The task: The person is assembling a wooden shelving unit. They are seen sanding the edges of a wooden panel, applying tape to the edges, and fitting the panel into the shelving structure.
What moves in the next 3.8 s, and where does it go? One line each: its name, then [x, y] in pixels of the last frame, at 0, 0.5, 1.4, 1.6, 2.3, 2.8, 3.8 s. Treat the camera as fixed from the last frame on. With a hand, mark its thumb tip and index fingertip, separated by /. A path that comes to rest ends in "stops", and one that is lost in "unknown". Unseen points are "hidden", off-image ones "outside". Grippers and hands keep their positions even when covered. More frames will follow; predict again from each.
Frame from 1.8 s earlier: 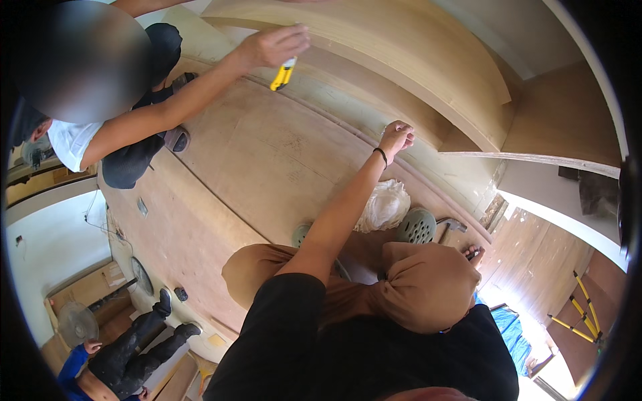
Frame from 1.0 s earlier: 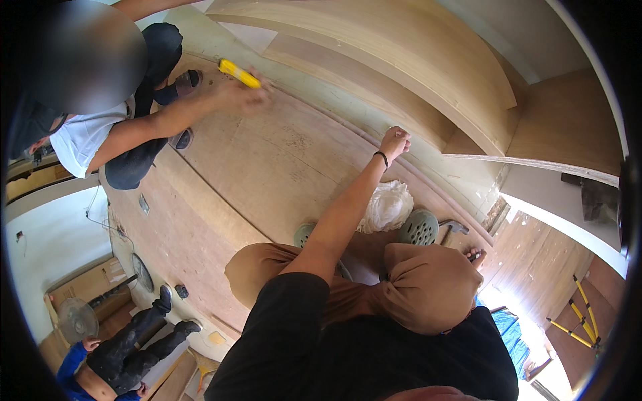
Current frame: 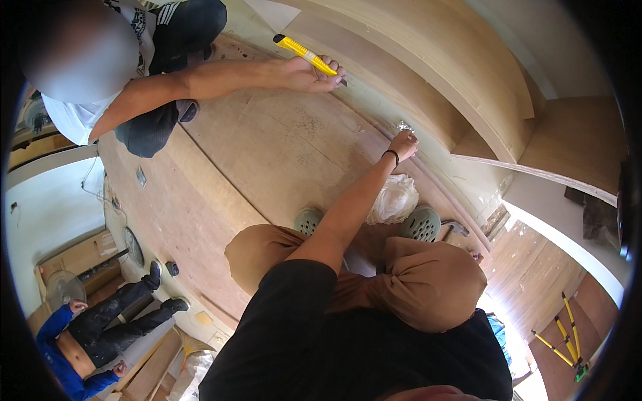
grey utility knife with taped handle: hidden hidden [473, 226] [468, 222] [430, 224] [427, 225] [457, 243]
left hand: [417, 139]/[416, 142] [415, 138]/[415, 142] [410, 148]/[408, 149] [407, 146]/[404, 147] [409, 148]/[408, 149] [408, 150]/[407, 150] [379, 138]/[374, 142]
right hand: [482, 252]/[474, 252] [480, 252]/[472, 252] [484, 209]/[479, 207] [479, 202]/[472, 197] [434, 204]/[425, 213] [432, 205]/[423, 215] [447, 225]/[450, 228]

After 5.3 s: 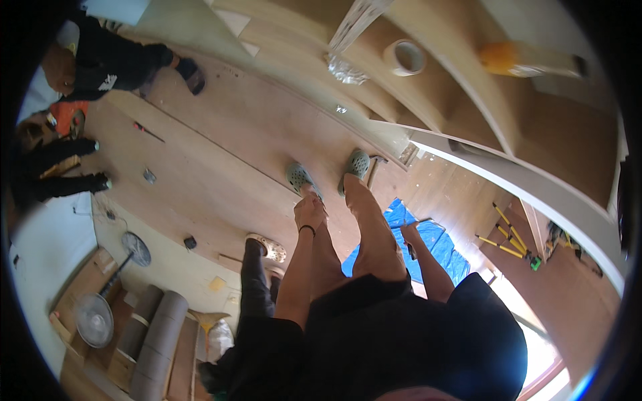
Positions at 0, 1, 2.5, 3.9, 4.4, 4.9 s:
grey utility knife with taped handle: [410, 244] [393, 203] hidden [525, 185] [589, 176] [591, 96]
left hand: [317, 201]/[315, 198] [263, 181]/[260, 180] [284, 187]/[282, 188] [597, 100]/[584, 80] unknown
right hand: [399, 226]/[411, 225] [383, 207]/[386, 207] [386, 286]/[390, 288] [540, 178]/[532, 172] [597, 174]/[592, 164] [586, 92]/[591, 76]

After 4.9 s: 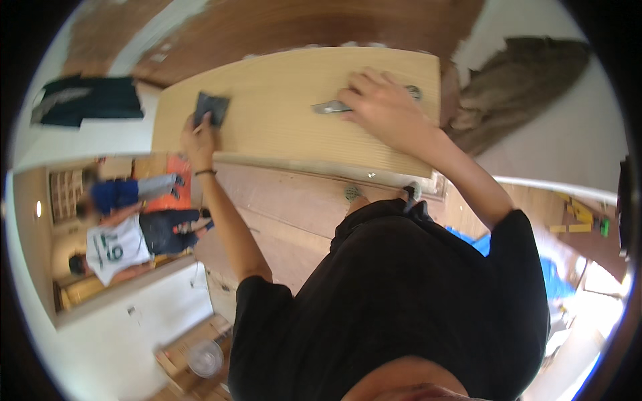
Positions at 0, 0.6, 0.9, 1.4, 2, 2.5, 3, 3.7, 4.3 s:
grey utility knife with taped handle: [369, 100] [382, 86] [379, 89] [334, 76] stops
folded dark sandpaper: [211, 108] [435, 191] [437, 148] [414, 143] [427, 77] [427, 157] [434, 85] [422, 66] [413, 178]
left hand: [209, 114]/[196, 112] [431, 181]/[447, 170] [386, 103]/[389, 67] [377, 68]/[386, 45] [414, 59]/[412, 57] [415, 55]/[418, 53] [416, 46]/[416, 41] [417, 37]/[412, 38] [421, 35]/[413, 40]
right hand: [347, 118]/[344, 100] [467, 186]/[429, 135] [441, 145]/[443, 117] [420, 154]/[435, 117] [430, 84]/[437, 64] [439, 141]/[441, 101] [439, 82]/[439, 61] [433, 64]/[431, 43] [433, 182]/[438, 128]

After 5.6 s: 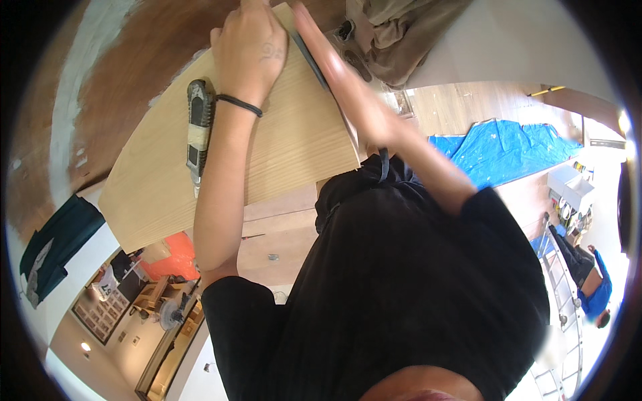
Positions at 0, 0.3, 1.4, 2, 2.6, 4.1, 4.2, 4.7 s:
grey utility knife with taped handle: [198, 134] [198, 134] [198, 134] [198, 134] [198, 134] [337, 79] [374, 47] [360, 74]
folded dark sandpaper: [310, 60] [347, 164] [290, 27] [343, 114] [354, 114] hidden [264, 90] [264, 90]
left hand: [267, 3]/[260, 16] [256, 7]/[250, 21] [273, 6]/[256, 23] [296, 38]/[269, 24] [336, 181]/[345, 152] [328, 110]/[379, 90] [307, 115]/[85, 186] [278, 7]/[268, 3]
right hand: [335, 82]/[309, 28] [357, 179]/[337, 100] [301, 38]/[293, 8] [356, 127]/[349, 76] [349, 116]/[359, 97] [322, 111]/[296, 34] [366, 67]/[348, 38] [350, 71]/[346, 67]

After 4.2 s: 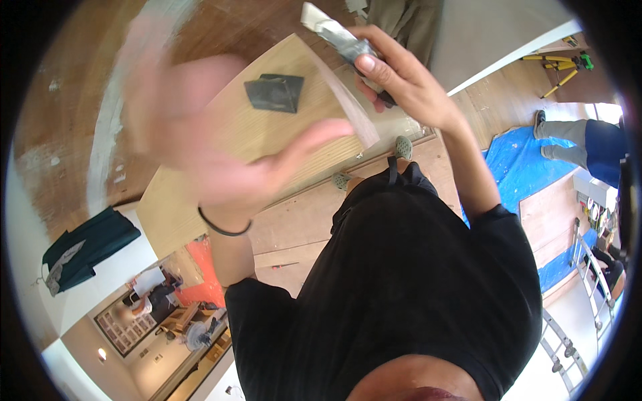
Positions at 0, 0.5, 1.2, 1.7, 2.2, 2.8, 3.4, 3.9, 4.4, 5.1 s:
grey utility knife with taped handle: [349, 50] [358, 83] [365, 104] [366, 104] [384, 151] [380, 108] [398, 91] [334, 55] [321, 43] [420, 144]
left hand: [300, 90]/[214, 40] [288, 38]/[282, 36] [311, 42]/[291, 38] [307, 42]/[284, 40] [304, 38]/[284, 36] [311, 31]/[289, 30] [317, 20]/[304, 18] outside [141, 63]/[130, 63] [350, 118]/[332, 83]
right hand: [351, 68]/[339, 52] [352, 83]/[350, 81] [344, 99]/[346, 96] [341, 101]/[343, 96] [379, 139]/[379, 135] [363, 103]/[363, 99] [402, 70]/[401, 64] [309, 35]/[312, 29] [296, 31]/[297, 22] [403, 104]/[404, 120]

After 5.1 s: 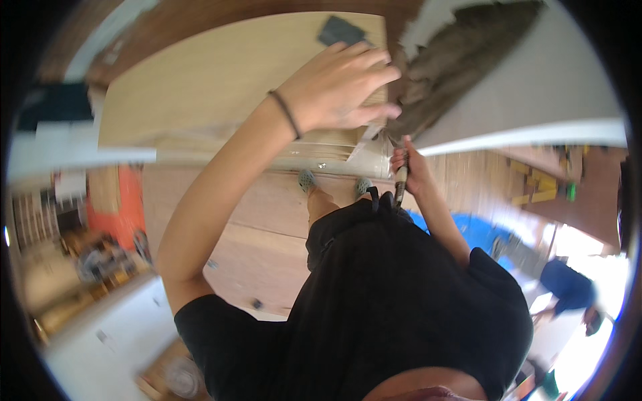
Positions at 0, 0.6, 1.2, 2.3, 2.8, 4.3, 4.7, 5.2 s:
grey utility knife with taped handle: [401, 175] [373, 200] [372, 158] [385, 159] [384, 158] [396, 170] [380, 159] [373, 163]
left hand: [391, 109]/[392, 77] [370, 140]/[387, 111] [370, 157]/[379, 86] unknown
right hand: [407, 136]/[400, 148] [384, 186]/[367, 184] [365, 157]/[367, 150] [371, 168]/[379, 118] [370, 166]/[378, 119] [397, 158]/[392, 159] [378, 163]/[378, 152] [373, 171]/[371, 153]

